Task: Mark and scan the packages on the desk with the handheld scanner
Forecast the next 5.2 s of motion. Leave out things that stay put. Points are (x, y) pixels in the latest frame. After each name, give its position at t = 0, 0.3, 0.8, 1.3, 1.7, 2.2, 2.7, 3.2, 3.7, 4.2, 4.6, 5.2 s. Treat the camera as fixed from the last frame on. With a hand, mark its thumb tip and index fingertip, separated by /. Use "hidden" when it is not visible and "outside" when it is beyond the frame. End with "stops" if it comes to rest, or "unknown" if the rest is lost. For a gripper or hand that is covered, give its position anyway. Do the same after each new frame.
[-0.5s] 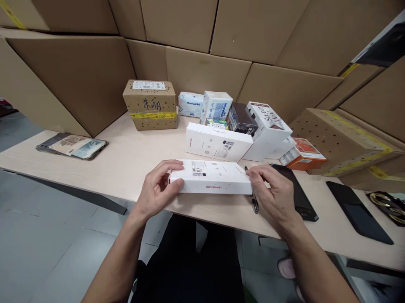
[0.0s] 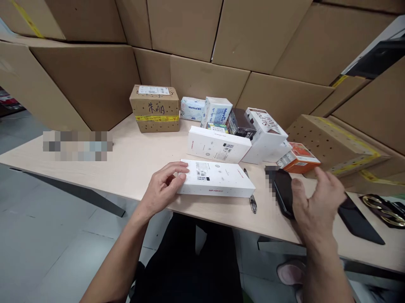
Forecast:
black and gray pen: (251, 196) (251, 196) (251, 196) (251, 196) (252, 187) (285, 172) (253, 168) (257, 169) (259, 170) (260, 184) (252, 187) (252, 187)
right hand: (295, 181)/(315, 165) (278, 183)/(275, 174) (282, 182)/(278, 173) (273, 187)/(281, 175) (248, 184)/(244, 174) (277, 168)/(274, 158) (237, 165)/(237, 165) (236, 166)/(238, 172) (236, 165)/(238, 172) (261, 178)/(251, 168) (261, 182)/(252, 168) (272, 193)/(294, 181)

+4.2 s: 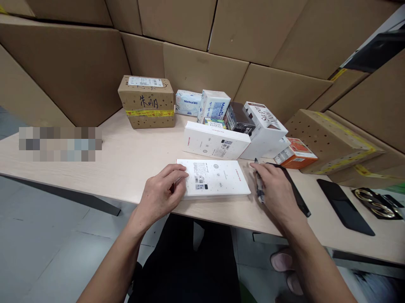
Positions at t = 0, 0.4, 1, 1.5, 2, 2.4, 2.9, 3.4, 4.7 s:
black and gray pen: (259, 181) (250, 184) stops
black handheld scanner: (295, 190) (295, 190) (284, 186) (310, 203) (265, 204) (269, 202) (262, 198) (260, 197) (258, 198)
left hand: (180, 180)/(189, 178) (180, 180)/(189, 178) (180, 180)/(188, 178) (214, 184)/(223, 175) (227, 180)/(228, 160) (229, 180)/(227, 160) (232, 185)/(234, 168) (232, 185)/(235, 171) (231, 185)/(233, 174)
right hand: (259, 175)/(249, 165) (259, 179)/(250, 165) (270, 189)/(290, 177) (296, 203)/(286, 182) (274, 202)/(246, 192) stops

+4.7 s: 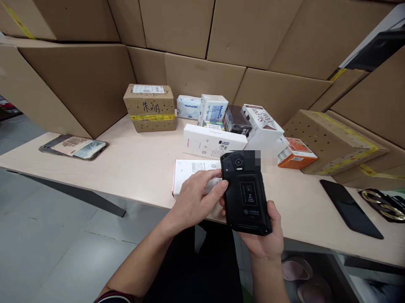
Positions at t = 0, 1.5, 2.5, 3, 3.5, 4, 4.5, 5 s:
flat white product box: (197, 170) (197, 170) (209, 155) (211, 147) stops
black and gray pen: (247, 184) (247, 184) (248, 157) (256, 155) (255, 154) (257, 154) (248, 158) (251, 160)
black handheld scanner: (245, 192) hidden (299, 202) stops
small brown cardboard box with yellow tape: (151, 108) (151, 108) (151, 108) (151, 108) (151, 109) (144, 115) (119, 158) (163, 172)
left hand: (225, 182)/(228, 173) (225, 189)/(221, 186) (196, 150)/(188, 146) (189, 122)/(181, 124) (177, 100)/(163, 92) (160, 117)/(153, 103) (150, 199)/(134, 151) (184, 201)/(169, 155)

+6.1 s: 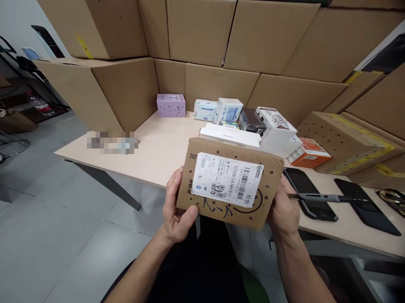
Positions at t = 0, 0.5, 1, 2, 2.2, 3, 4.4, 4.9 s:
black and gray pen: (323, 198) (292, 193) (312, 200) (294, 182) (286, 168) (326, 141) (292, 131) (340, 136)
small brown cardboard box with yellow tape: (229, 183) (225, 165) (238, 171) (231, 168) (230, 164) (229, 159) stops
left hand: (194, 207)/(176, 175) (195, 193)/(189, 169) unknown
right hand: (271, 177)/(261, 164) (256, 180)/(249, 173) (268, 180)/(261, 177) (262, 176)/(258, 174) (270, 175)/(266, 161) (335, 124)/(280, 132) (245, 138)/(250, 161) (290, 128)/(278, 137)

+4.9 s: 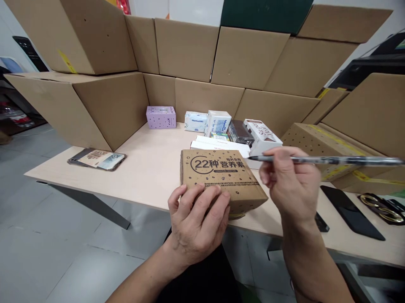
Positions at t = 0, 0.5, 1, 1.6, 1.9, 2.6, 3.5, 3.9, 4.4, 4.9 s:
black and gray pen: (324, 160) hidden hidden (258, 202) stops
black handheld scanner: (321, 222) (321, 222) (321, 222) (299, 198) (298, 196) (315, 207) (317, 214) (308, 216) (294, 211) (290, 209)
left hand: (223, 203)/(228, 195) (222, 203)/(227, 194) (222, 202)/(227, 194) (218, 202)/(226, 193) (217, 202)/(226, 193) (219, 205)/(226, 192) (300, 260)/(288, 205) (292, 255)/(284, 203) (280, 248)/(272, 199) (270, 242)/(266, 198)
right hand: (277, 149)/(266, 156) (251, 195)/(246, 192) (252, 195)/(251, 196) (285, 212)/(309, 196) (287, 205)/(305, 193) (331, 222)/(271, 198) (273, 234)/(308, 213) (267, 232)/(301, 211) (264, 229)/(298, 208) (261, 226)/(308, 207)

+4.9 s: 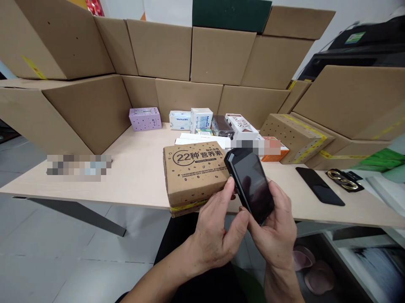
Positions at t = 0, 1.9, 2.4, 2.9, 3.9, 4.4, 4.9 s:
black handheld scanner: (251, 183) (286, 182) (282, 185) (280, 187) stops
small purple box: (146, 119) (146, 119) (146, 119) (146, 119) (147, 116) (144, 124) (133, 141)
left hand: (244, 217)/(236, 180) (228, 265)/(253, 280) unknown
right hand: (241, 207)/(273, 183) (267, 196)/(301, 181) (272, 190)/(292, 182) (231, 200)/(232, 187) (178, 193)/(173, 183) (176, 201)/(169, 193) (174, 199)/(167, 192)

